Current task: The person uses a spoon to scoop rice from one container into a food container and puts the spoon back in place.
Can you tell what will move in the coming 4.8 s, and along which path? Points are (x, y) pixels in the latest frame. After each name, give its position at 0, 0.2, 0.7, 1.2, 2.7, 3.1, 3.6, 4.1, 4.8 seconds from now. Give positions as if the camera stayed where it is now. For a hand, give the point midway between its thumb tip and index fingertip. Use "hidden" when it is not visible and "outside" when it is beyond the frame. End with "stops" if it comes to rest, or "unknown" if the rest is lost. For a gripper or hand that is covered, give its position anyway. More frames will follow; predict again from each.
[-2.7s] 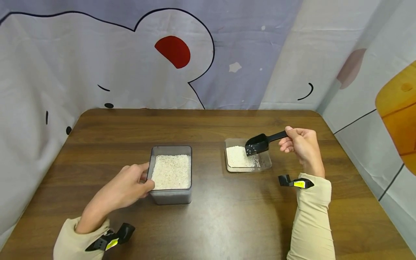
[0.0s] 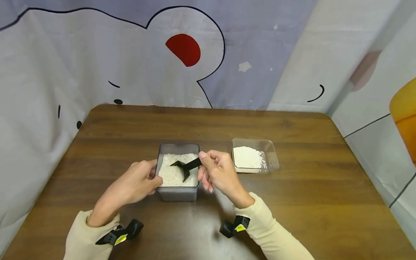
black plastic scoop: (187, 167) (186, 167) (181, 167) (184, 162) (232, 134) (251, 131) (271, 134) (274, 142) (274, 143)
right hand: (198, 161) (199, 161) (207, 153) (212, 149) (259, 129) (278, 127) (298, 129) (298, 133) (291, 130)

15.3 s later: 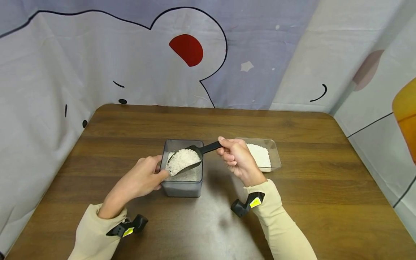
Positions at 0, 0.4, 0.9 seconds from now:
black plastic scoop: (190, 157) (200, 150) (226, 137)
right hand: (217, 142) (229, 137) (254, 127)

